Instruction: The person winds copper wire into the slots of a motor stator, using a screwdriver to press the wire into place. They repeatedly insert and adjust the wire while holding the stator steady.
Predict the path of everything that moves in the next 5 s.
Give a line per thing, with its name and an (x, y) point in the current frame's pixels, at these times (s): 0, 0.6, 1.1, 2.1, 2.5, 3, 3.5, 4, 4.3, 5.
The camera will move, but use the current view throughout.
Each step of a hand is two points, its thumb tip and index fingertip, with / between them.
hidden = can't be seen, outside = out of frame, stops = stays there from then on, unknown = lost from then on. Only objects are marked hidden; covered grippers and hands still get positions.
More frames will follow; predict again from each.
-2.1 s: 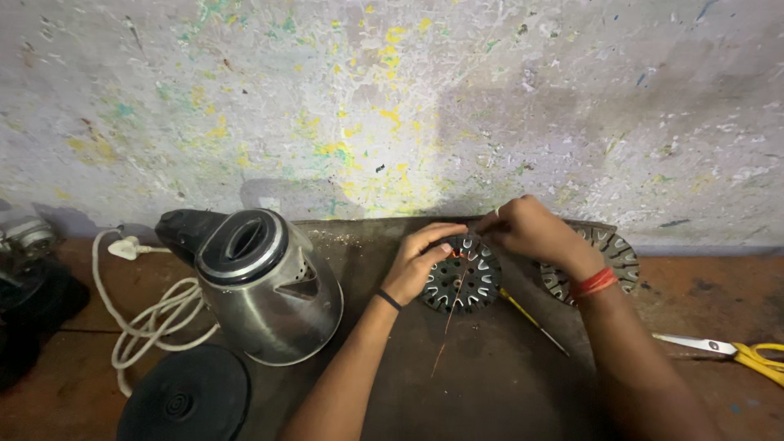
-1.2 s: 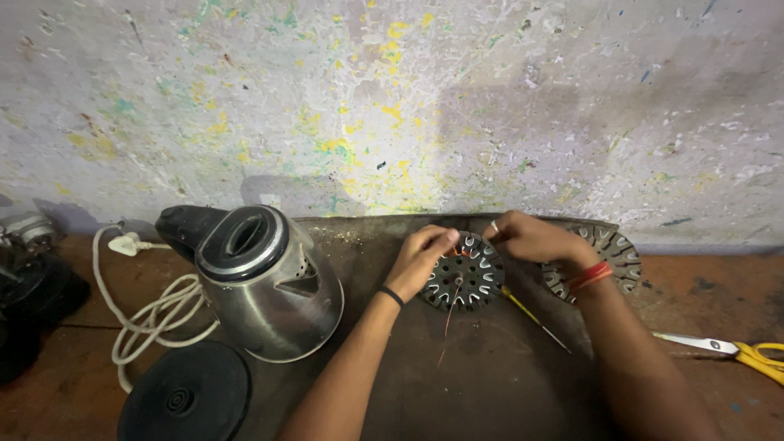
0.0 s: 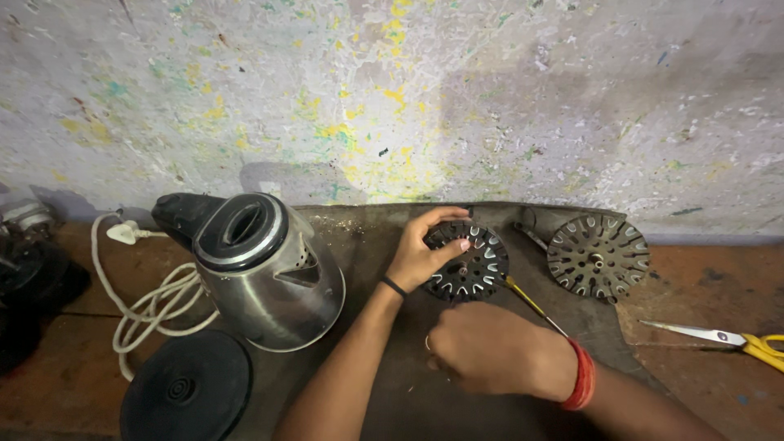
black slotted motor stator with copper winding: (464, 262) (465, 261) (466, 262) (464, 263) (462, 262) (459, 262) (444, 271) (421, 271) stops
thin copper wire: (456, 296) (458, 301) (463, 287) (440, 340) (452, 313) (447, 334) (407, 309) (394, 322) (394, 325) (404, 320)
left hand: (466, 245)/(466, 214) (467, 239)/(464, 214) (472, 251)/(467, 226) (472, 249)/(468, 227) (468, 243)/(464, 226) (459, 239)/(457, 224) (432, 211)/(429, 228) (419, 221)/(428, 233) (421, 220)/(428, 234) (426, 224)/(434, 235)
right hand: (442, 370)/(456, 369) (426, 395)/(460, 385) (419, 374)/(442, 362) outside outside/(415, 424) (490, 214)/(488, 203) (467, 251)/(459, 247) (446, 251)/(444, 258) (436, 252)/(437, 265) (438, 246)/(440, 254)

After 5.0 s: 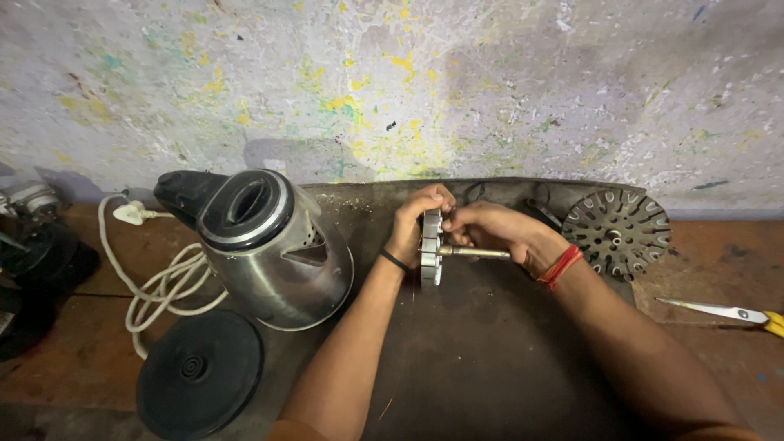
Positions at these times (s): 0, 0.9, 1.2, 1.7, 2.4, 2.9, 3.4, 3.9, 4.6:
black slotted motor stator with copper winding: (434, 249) (434, 249) (434, 248) (447, 242) (467, 240) (463, 237) (462, 240) (460, 240) (475, 238)
thin copper wire: (413, 296) (412, 297) (412, 296) (426, 288) (449, 309) (451, 383) hidden hidden (469, 367)
left hand: (436, 198)/(444, 210) (436, 198)/(444, 210) (436, 197)/(442, 211) (441, 189)/(445, 202) (459, 194)/(451, 204) (479, 215)/(465, 201) (475, 217)/(464, 198) (476, 220)/(472, 194) (479, 222)/(478, 196)
right hand: (448, 221)/(450, 230) (449, 222)/(452, 229) (450, 225)/(451, 229) (466, 202)/(471, 213) (490, 220)/(509, 214) (475, 251)/(475, 236) (462, 247)/(480, 238) (479, 239)/(485, 237) (465, 317)/(469, 308)

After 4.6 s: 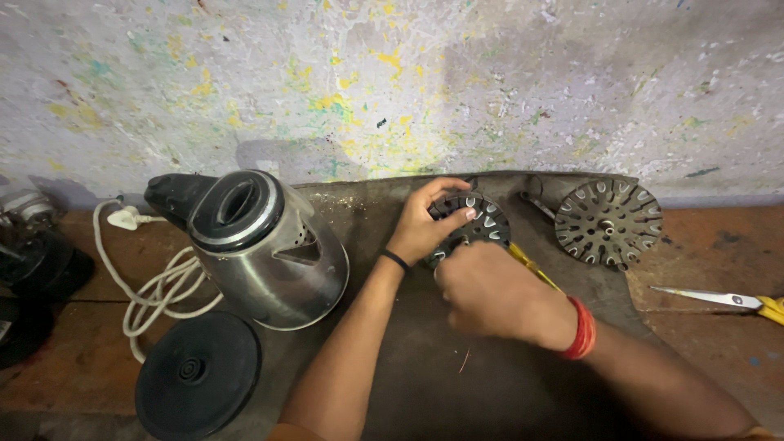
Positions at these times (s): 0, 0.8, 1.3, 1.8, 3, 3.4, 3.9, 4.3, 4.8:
thin copper wire: (464, 358) (445, 253) (418, 299) hidden (437, 292) (441, 298) (451, 294) (464, 275) (475, 270)
left hand: (471, 214)/(469, 188) (470, 214)/(468, 189) (452, 206)/(465, 191) (447, 218)/(469, 222) (448, 208)/(450, 187) (468, 206)/(466, 182) (460, 204)/(467, 192) (458, 209)/(466, 189) (455, 193)/(461, 196)
right hand: (459, 308)/(463, 299) (462, 325)/(462, 318) (481, 229)/(472, 226) (493, 230)/(474, 226) (477, 193)/(476, 192) (437, 258)/(458, 265) (457, 257)/(473, 254) (479, 222)/(475, 241) (494, 212)/(483, 220)

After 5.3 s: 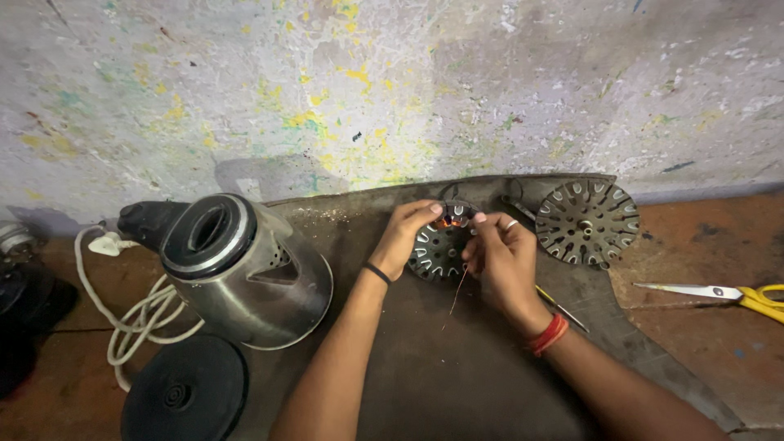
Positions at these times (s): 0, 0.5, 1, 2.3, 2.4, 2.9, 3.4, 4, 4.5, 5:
thin copper wire: (461, 282) (452, 278) (457, 284) (432, 314) (431, 315) (437, 308) (444, 316) (455, 260) (438, 295) (434, 270)
left hand: (435, 208)/(447, 213) (439, 209)/(454, 214) (443, 212)/(455, 221) (453, 222)/(447, 219) (453, 222)/(449, 204) (448, 230)/(446, 211) (442, 227)/(449, 207) (448, 228)/(447, 214) (449, 225)/(446, 210) (442, 219)/(448, 205)
right hand: (480, 216)/(473, 229) (473, 212)/(470, 231) (485, 210)/(484, 229) (450, 258)/(448, 263) (451, 258)/(448, 264) (447, 249)/(448, 265) (436, 275)/(443, 285) (470, 241)/(461, 250) (452, 262)/(447, 272) (408, 323)/(414, 321)

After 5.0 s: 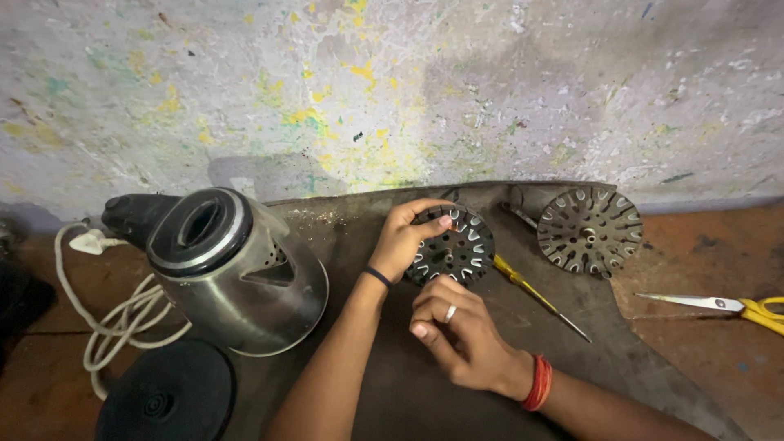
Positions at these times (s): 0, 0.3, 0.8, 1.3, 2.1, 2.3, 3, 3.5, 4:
thin copper wire: (442, 273) (445, 272) (446, 272) (448, 273) (446, 276) (447, 277) (444, 296) (439, 301) (444, 315)
right hand: (415, 328)/(421, 326) (418, 327)/(429, 328) (420, 320)/(433, 322) (418, 321)/(435, 327) (413, 329)/(426, 331) (413, 331)/(427, 332) (402, 388)/(388, 379) (476, 264)/(453, 249) (452, 281)/(447, 269)

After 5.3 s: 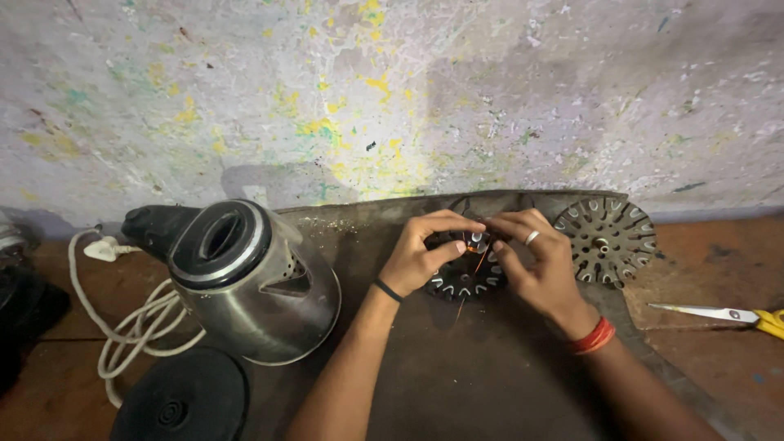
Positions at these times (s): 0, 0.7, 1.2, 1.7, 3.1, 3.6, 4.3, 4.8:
thin copper wire: (467, 292) (458, 308) (459, 306) (455, 302) (451, 305) (441, 316) (453, 312) (464, 280)
left hand: (460, 250)/(479, 230) (453, 232)/(473, 223) (449, 225)/(464, 223) (457, 227)/(459, 223) (455, 228)/(459, 220) (463, 236)/(461, 223) (472, 243)/(465, 219) (469, 241)/(461, 219)
right hand: (498, 244)/(490, 219) (498, 230)/(480, 226) (484, 248)/(490, 229) (475, 256)/(475, 234) (458, 277)/(460, 262) (454, 313)/(444, 298) (441, 387)/(417, 365) (467, 371)/(426, 350)

